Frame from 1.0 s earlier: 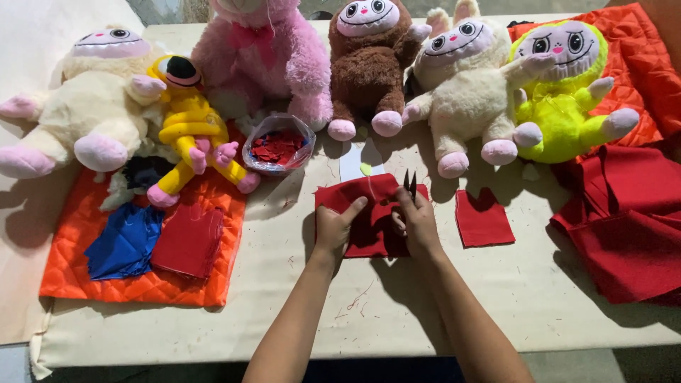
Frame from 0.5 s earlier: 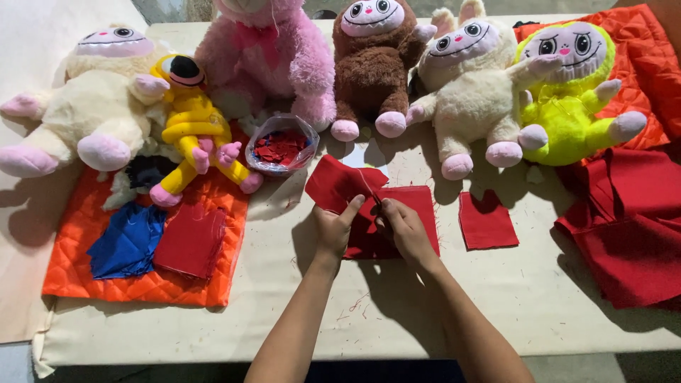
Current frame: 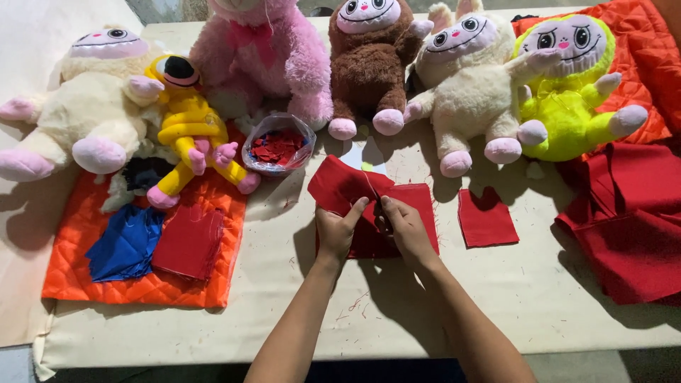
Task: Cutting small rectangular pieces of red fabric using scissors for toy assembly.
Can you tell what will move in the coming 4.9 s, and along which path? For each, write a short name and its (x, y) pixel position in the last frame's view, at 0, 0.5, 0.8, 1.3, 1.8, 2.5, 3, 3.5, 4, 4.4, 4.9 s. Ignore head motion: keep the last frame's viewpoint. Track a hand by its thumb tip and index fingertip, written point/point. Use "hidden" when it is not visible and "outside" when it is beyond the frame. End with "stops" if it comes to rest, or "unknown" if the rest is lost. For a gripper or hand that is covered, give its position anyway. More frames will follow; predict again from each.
small red fabric piece: (347, 186) (349, 186) (348, 186) (350, 187) (351, 188) (354, 189) (348, 184) (380, 212) (365, 204) stops
black thread snips: (382, 211) (383, 209) (382, 209) (382, 210) (383, 208) (385, 205) (393, 202) (422, 188) (416, 183) (404, 213) hidden
left hand: (368, 204)/(350, 186) (371, 208)/(356, 188) (369, 205)/(353, 184) (373, 206)/(359, 185) (377, 205)/(361, 182) (380, 208)/(365, 187) (366, 200)/(347, 179) (322, 188)/(379, 203) (358, 205)/(366, 185) (366, 209)/(363, 181) (373, 219)/(372, 186)
right hand: (382, 196)/(381, 222) (384, 194)/(386, 219) (383, 195)/(384, 221) (380, 194)/(387, 221) (384, 191)/(389, 218) (389, 193)/(392, 220) (401, 185)/(380, 200) (397, 201)/(399, 193) (421, 196)/(407, 182) (405, 196)/(400, 222) (398, 201)/(390, 221)

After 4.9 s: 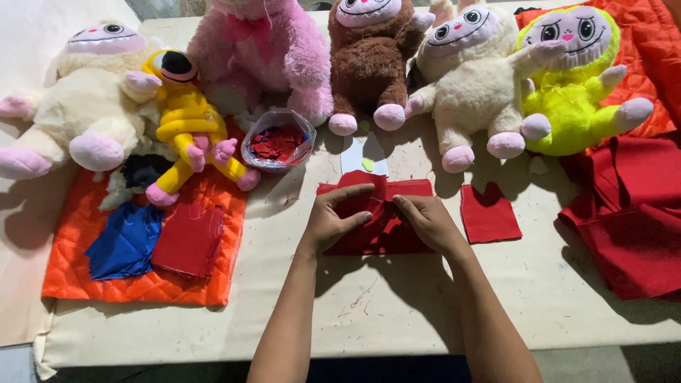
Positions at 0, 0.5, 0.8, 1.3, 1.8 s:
right hand: (400, 198)/(392, 217) (393, 206)/(392, 230) (385, 199)/(384, 225) stops

